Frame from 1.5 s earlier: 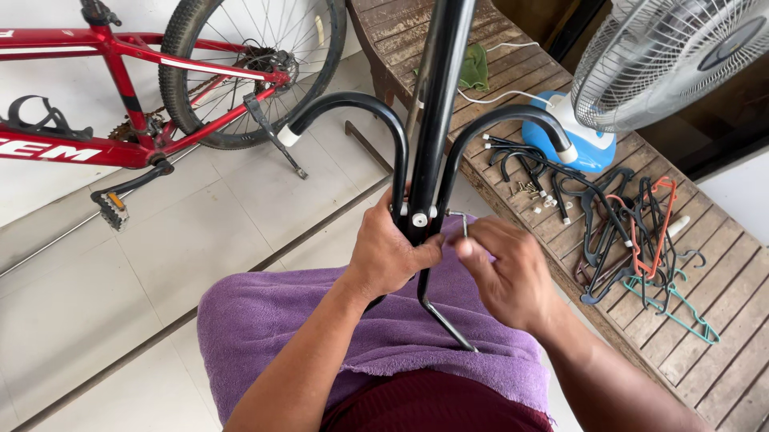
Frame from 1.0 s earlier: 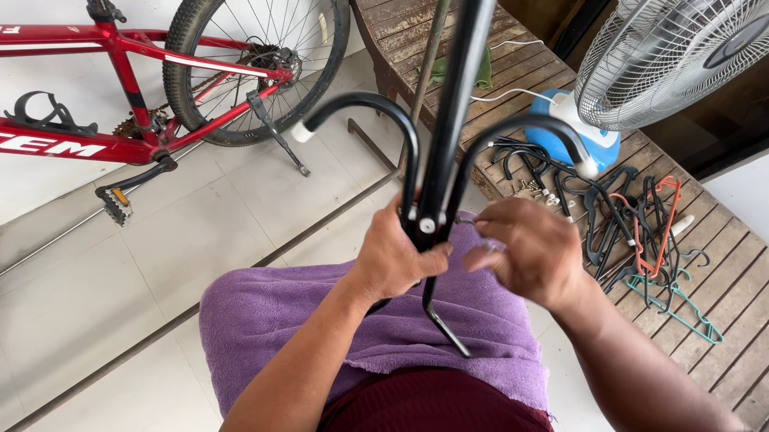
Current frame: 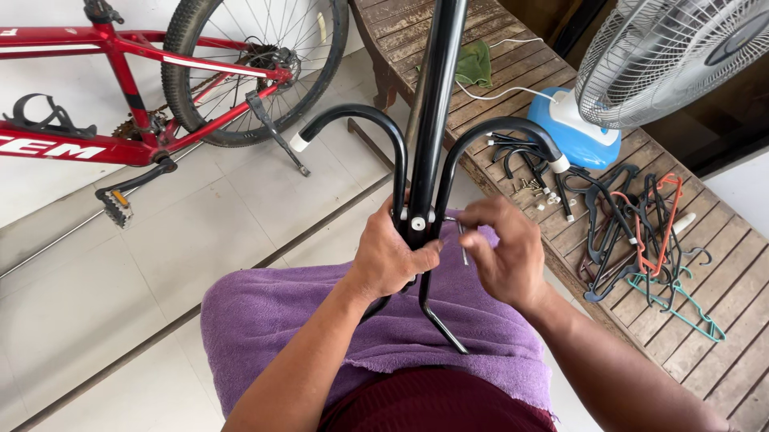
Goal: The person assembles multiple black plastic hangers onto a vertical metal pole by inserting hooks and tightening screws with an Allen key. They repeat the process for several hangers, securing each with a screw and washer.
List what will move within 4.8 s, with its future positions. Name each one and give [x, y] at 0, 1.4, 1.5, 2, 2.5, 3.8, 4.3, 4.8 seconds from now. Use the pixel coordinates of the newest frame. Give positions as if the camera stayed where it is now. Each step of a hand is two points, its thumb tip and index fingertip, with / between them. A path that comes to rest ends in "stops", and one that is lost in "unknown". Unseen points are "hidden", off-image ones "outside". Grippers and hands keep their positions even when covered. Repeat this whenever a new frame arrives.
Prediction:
black coat rack pole with hooks: [425, 169] [431, 167] [428, 166] [435, 171] [436, 178] [473, 119] [549, 117] [442, 122]
silver Allen key: [463, 240] [458, 238] [456, 238] [463, 218] [458, 224] [506, 270] [506, 270] [496, 279]
small metal screw: [447, 217] [450, 213] [447, 212] [453, 218] [449, 224] [492, 158] [559, 145] [451, 139]
left hand: [442, 249]/[432, 215] [446, 243]/[432, 209] [443, 241]/[429, 209] [446, 249]/[434, 214] [448, 258]/[441, 218] [492, 192]/[480, 158] [555, 175]/[546, 151] [461, 186]/[454, 172]
right hand: [458, 235]/[469, 212] [455, 250]/[462, 221] [454, 253]/[460, 219] [478, 189]/[467, 216] [472, 180]/[460, 214] [576, 198]/[569, 201] [513, 297]/[512, 300] [494, 303]/[497, 311]

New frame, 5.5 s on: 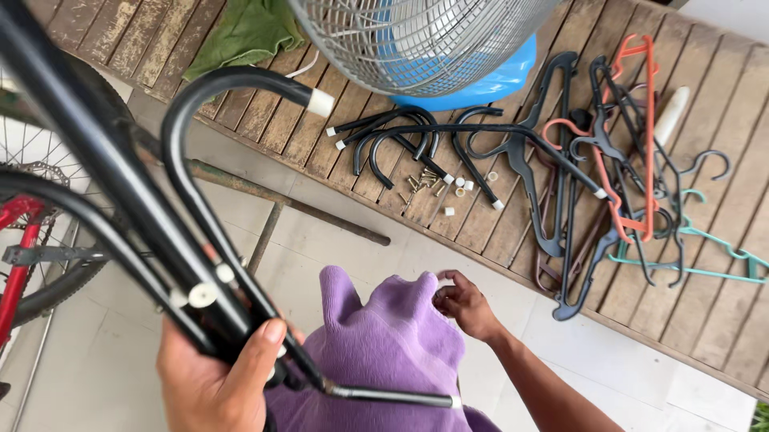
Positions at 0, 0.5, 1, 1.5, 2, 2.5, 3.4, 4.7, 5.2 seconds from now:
black coat rack pole with hooks: [150, 228] [133, 297] [75, 379] outside outside outside outside outside outside
left hand: [270, 322]/[228, 270] [243, 384]/[208, 338] outside/[147, 405] outside outside outside outside outside outside
right hand: [442, 302]/[438, 285] [392, 204]/[404, 188] [389, 196]/[400, 193] outside outside outside outside outside outside

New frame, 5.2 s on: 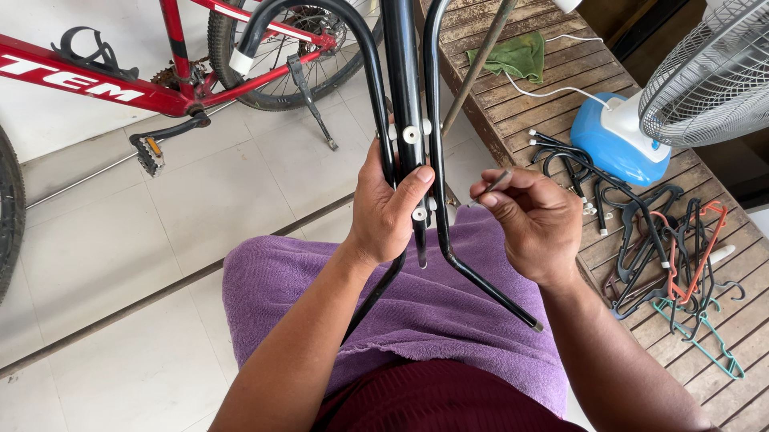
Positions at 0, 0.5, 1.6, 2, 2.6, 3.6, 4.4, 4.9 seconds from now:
black coat rack pole with hooks: [408, 103] [415, 99] [420, 104] [417, 99] [241, 64] [266, 135] [297, 134] [292, 133]
silver Allen key: [495, 184] [481, 192] [471, 210] [467, 172] [332, 144] [332, 190] [338, 189] [345, 203]
small metal screw: [475, 199] [460, 203] [456, 208] [448, 198] [320, 144] [320, 198] [334, 195] [336, 200]
left hand: [428, 167]/[427, 147] [438, 169]/[434, 143] [437, 180]/[432, 160] [434, 168]/[428, 150] [303, 121]/[277, 99] [308, 181]/[294, 171] [328, 184]/[313, 171] [325, 179]/[312, 171]
right hand: [487, 197]/[489, 180] [476, 195]/[482, 190] [468, 209]/[482, 203] [464, 188]/[483, 144] [340, 143]/[332, 149] [330, 176]/[338, 185] [341, 175]/[342, 170] [345, 207]/[353, 226]

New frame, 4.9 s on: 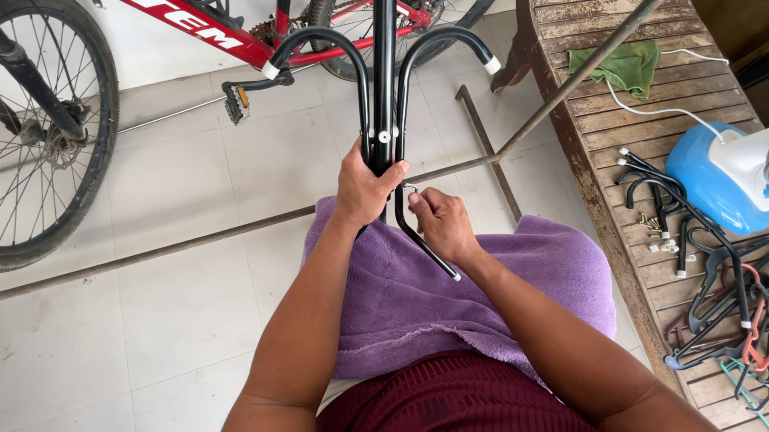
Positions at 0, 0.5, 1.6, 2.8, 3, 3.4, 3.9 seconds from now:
black coat rack pole with hooks: [383, 108] [381, 104] [367, 109] [359, 109] [357, 109] [366, 111] [381, 91]
silver Allen key: [415, 190] [417, 190] [411, 199] [398, 181] [398, 184] [403, 188] [425, 190]
small metal screw: [406, 185] [409, 180] [402, 185] [391, 190] [390, 189] [396, 189] [402, 183]
left hand: [405, 162]/[393, 151] [406, 156]/[392, 145] [399, 163]/[384, 153] [390, 166]/[378, 152] [387, 165]/[376, 153] [394, 167]/[381, 153] [402, 153]/[395, 139]
right hand: [414, 194]/[417, 215] [402, 216]/[419, 206] [407, 229]/[413, 219] [397, 156]/[393, 159] [403, 165]/[401, 163] [393, 192]/[412, 194] [405, 181]/[414, 201]

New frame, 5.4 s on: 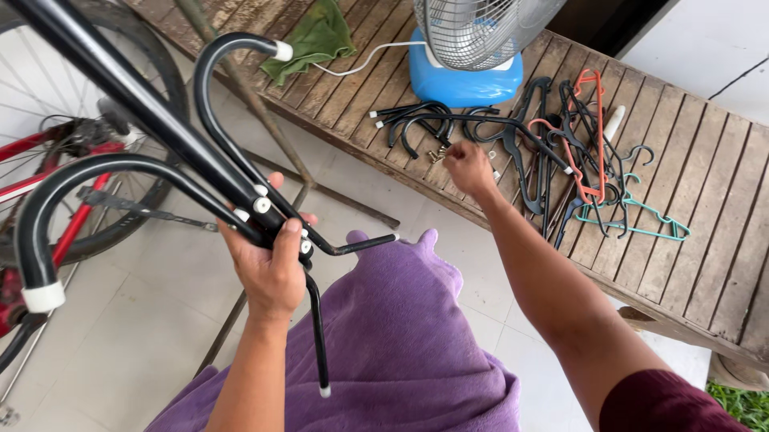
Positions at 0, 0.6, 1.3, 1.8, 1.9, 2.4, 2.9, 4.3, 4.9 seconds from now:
black coat rack pole with hooks: [210, 168] [147, 176] outside outside outside outside outside [263, 163] [198, 190]
long black curved hook arm: [493, 119] [485, 117] [94, 328] outside outside outside outside [300, 211] [247, 225]
left hand: [290, 221]/[247, 187] [187, 231]/[200, 200] [3, 411]/outside outside outside outside outside [313, 221]/[256, 178] [277, 236]/[211, 200]
right hand: [450, 163]/[450, 154] [484, 124]/[487, 119] [152, 317]/[147, 314] outside outside outside outside [442, 181]/[439, 172] [438, 169]/[443, 162]

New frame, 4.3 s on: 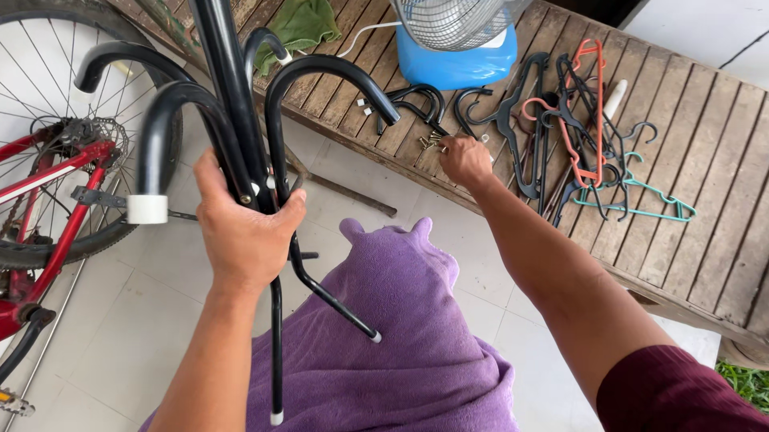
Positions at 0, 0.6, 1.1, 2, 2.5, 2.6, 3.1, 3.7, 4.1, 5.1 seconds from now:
black coat rack pole with hooks: [244, 132] [174, 161] [196, 183] [187, 192] [200, 195] [202, 195] [199, 193] [194, 197] [241, 182] [225, 144]
long black curved hook arm: [281, 180] [229, 197] [240, 219] [238, 239] [250, 251] [250, 248] [250, 247] [247, 250] [278, 215] [258, 162]
small metal screw: hidden hidden [272, 217] [253, 237] [259, 240] [260, 240] [266, 243] [256, 248] [290, 217] [270, 161]
left hand: [301, 193]/[237, 148] [262, 209]/[189, 171] [262, 221]/[195, 196] [263, 251]/[199, 227] [274, 248]/[174, 216] [275, 248]/[177, 215] [276, 252]/[179, 213] [275, 255]/[180, 219] [297, 232]/[227, 198] [278, 180]/[209, 137]
right hand: [443, 154]/[441, 145] [440, 142]/[444, 134] [283, 225]/[288, 213] [246, 234]/[264, 222] [247, 240]/[285, 250] [249, 238]/[285, 249] [273, 255]/[281, 243] [259, 251]/[281, 248] [363, 160]/[375, 161] [408, 151]/[407, 152]

